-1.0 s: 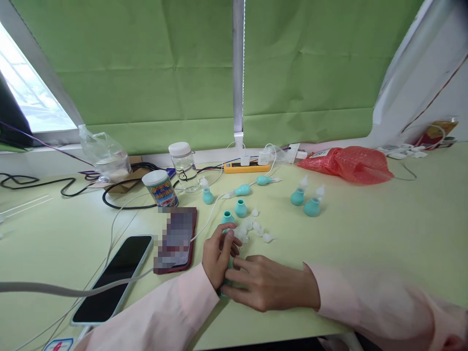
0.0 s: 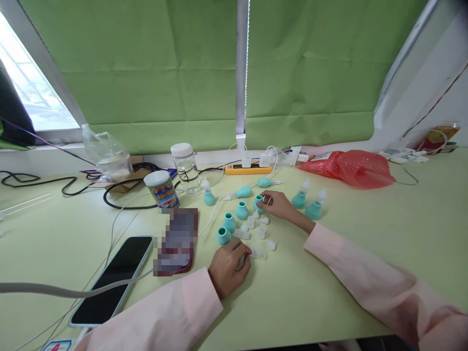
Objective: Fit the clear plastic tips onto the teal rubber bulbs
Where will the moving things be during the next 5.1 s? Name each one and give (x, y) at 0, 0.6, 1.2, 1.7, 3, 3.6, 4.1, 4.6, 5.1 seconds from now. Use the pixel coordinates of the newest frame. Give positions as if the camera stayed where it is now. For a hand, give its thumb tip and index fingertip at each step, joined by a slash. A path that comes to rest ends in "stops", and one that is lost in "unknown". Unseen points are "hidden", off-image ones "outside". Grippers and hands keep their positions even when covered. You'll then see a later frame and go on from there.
teal rubber bulb: (299, 200) (299, 200) (301, 201) (308, 198) (245, 273) (243, 267) (238, 260) (230, 255) (236, 256)
teal rubber bulb: (314, 211) (314, 211) (314, 210) (320, 212) (262, 293) (260, 278) (256, 270) (252, 264) (257, 256)
clear plastic tip base: (320, 200) hidden hidden hidden hidden (262, 255) (253, 244) (245, 235) (243, 230)
clear plastic tip base: (305, 189) hidden hidden hidden hidden (251, 261) (244, 251) (225, 243) (231, 239)
left hand: (246, 256)/(253, 257) (249, 261)/(255, 260) (249, 259)/(254, 259) (249, 259)/(253, 260) (269, 286)/(263, 274) (266, 275)/(264, 261) (258, 262)/(255, 256) (251, 249)/(247, 240) (258, 262)/(249, 252)
right hand: (258, 203)/(259, 200) (296, 190)/(297, 180) (304, 183)/(311, 185) (311, 177)/(320, 186) (240, 253)/(255, 266) (248, 200)/(256, 219) (265, 198)/(267, 202) (253, 209)/(254, 209) (238, 240)/(254, 233)

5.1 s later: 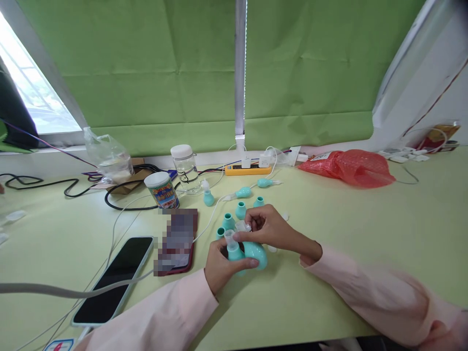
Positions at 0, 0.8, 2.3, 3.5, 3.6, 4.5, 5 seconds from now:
teal rubber bulb: (235, 255) (231, 267) (227, 265) (229, 266) (229, 266) (236, 263) (234, 261)
teal rubber bulb: (255, 255) (248, 266) (243, 263) (246, 264) (246, 265) (254, 269) (254, 268)
clear plastic tip base: (242, 230) (241, 236) (242, 232) (242, 234) (243, 234) (247, 238) (250, 240)
clear plastic tip base: (230, 239) (230, 243) (228, 238) (230, 239) (230, 240) (240, 245) (236, 248)
left hand: (256, 262)/(248, 252) (247, 256)/(251, 247) (245, 251)/(248, 245) (249, 251)/(248, 251) (250, 252)/(250, 249) (259, 258)/(249, 268) (259, 260)/(249, 272)
right hand: (236, 240)/(253, 233) (252, 243)/(246, 238) (254, 229)/(253, 232) (251, 239)/(246, 235) (255, 230)/(249, 229) (237, 235)/(255, 241) (237, 235)/(256, 238)

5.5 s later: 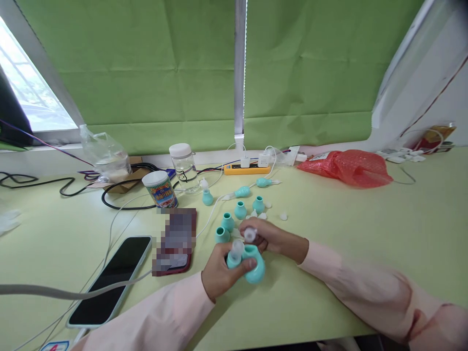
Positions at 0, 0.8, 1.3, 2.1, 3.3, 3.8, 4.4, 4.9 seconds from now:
teal rubber bulb: (233, 261) (233, 269) (233, 283) (233, 268) (231, 258) (229, 261) (227, 256) (224, 254)
teal rubber bulb: (254, 267) (250, 260) (253, 278) (255, 272) (278, 195) stops
clear plastic tip base: (250, 234) (281, 205) stops
clear plastic tip base: (237, 249) (232, 239) (242, 249) (244, 242) (239, 232) (238, 237) (230, 230) (227, 230)
left hand: (260, 263)/(257, 270) (255, 253)/(256, 246) (261, 271)/(265, 267) (254, 257)/(261, 251) (233, 229)/(236, 239) (234, 230)/(237, 240) (227, 228)/(229, 238) (229, 237)/(226, 235)
right hand: (238, 227)/(255, 230) (273, 200)/(284, 200) (235, 262)/(245, 255) (230, 235)/(257, 241) (260, 203)/(258, 192) (246, 243)/(240, 244) (238, 234)/(235, 237) (240, 241)/(233, 238)

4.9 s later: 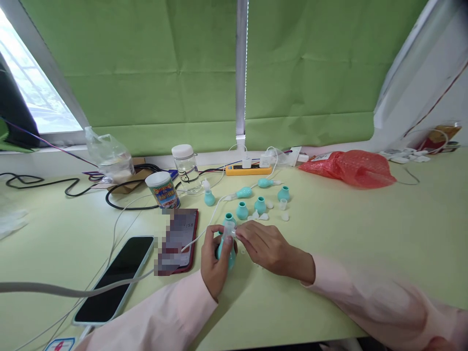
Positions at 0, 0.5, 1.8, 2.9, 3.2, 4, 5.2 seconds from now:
teal rubber bulb: (226, 253) (227, 254) (230, 252) (241, 267) (244, 254) (242, 244) (243, 239)
teal rubber bulb: (265, 182) (265, 182) (265, 182) (265, 182) (265, 182) (266, 182) (256, 223)
clear plastic tip base: (229, 230) (226, 229) (239, 232) (262, 206) (273, 209) hidden hidden
clear plastic tip with nozzle: (276, 182) (276, 182) (276, 182) (276, 182) (276, 182) hidden (244, 266)
left hand: (230, 236)/(227, 235) (228, 232)/(227, 234) (241, 239)/(240, 238) (255, 269)/(255, 268) (253, 258)/(253, 247) (249, 258)/(257, 244) (239, 280)/(249, 264)
right hand: (242, 240)/(235, 238) (239, 241)/(231, 232) (262, 215)/(260, 218) (256, 197)/(275, 201) (274, 219)/(275, 212) (268, 189)/(263, 175) (261, 223)/(251, 221)

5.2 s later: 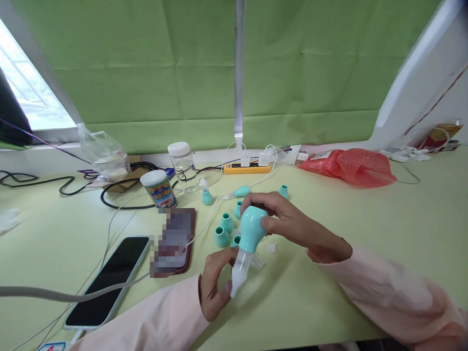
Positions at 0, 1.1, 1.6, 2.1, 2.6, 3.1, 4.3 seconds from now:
teal rubber bulb: (252, 228) (262, 203) (278, 207) (282, 215) (288, 229) stops
clear plastic tip with nozzle: (240, 272) (247, 262) (249, 259) (242, 250) (237, 245) (250, 269) (266, 225)
left hand: (235, 286)/(246, 267) (249, 271)/(248, 265) (253, 266)/(253, 250) (245, 256)/(242, 245) (241, 254)/(240, 243) (239, 256)/(236, 291) (241, 255)/(245, 271)
right hand: (259, 226)/(247, 224) (256, 215)/(254, 207) (285, 214)/(272, 204) (247, 257)/(238, 246) (248, 255)/(243, 246) (261, 280)/(250, 272) (261, 234)/(259, 226)

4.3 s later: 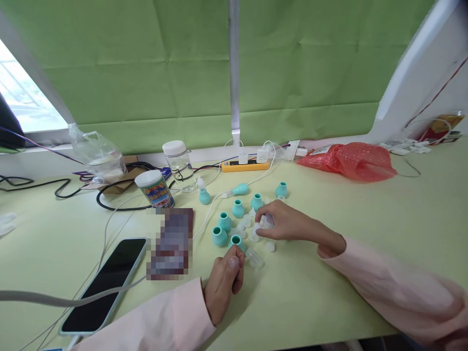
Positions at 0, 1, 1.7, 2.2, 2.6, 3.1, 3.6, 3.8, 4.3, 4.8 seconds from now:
clear plastic tip with nozzle: (264, 223) (247, 253) (242, 258) (242, 258) (240, 257) (241, 258) (252, 266) (255, 264) hidden hidden
left hand: (238, 255)/(244, 272) (243, 258)/(237, 257) (247, 264)/(246, 251) (247, 265)/(245, 254) (246, 263)/(245, 253) (247, 264)/(245, 256) (253, 282)/(254, 275) (249, 273)/(250, 266) (248, 276)/(251, 266) (254, 280)/(257, 272)
right hand: (260, 233)/(257, 225) (248, 265)/(247, 255) (253, 262)/(247, 260) (255, 260)/(248, 261) (257, 258)/(252, 265) (255, 243)/(251, 247) (269, 225)/(269, 231) (262, 215)/(259, 215) (242, 196)/(237, 188) (250, 185)/(244, 182)

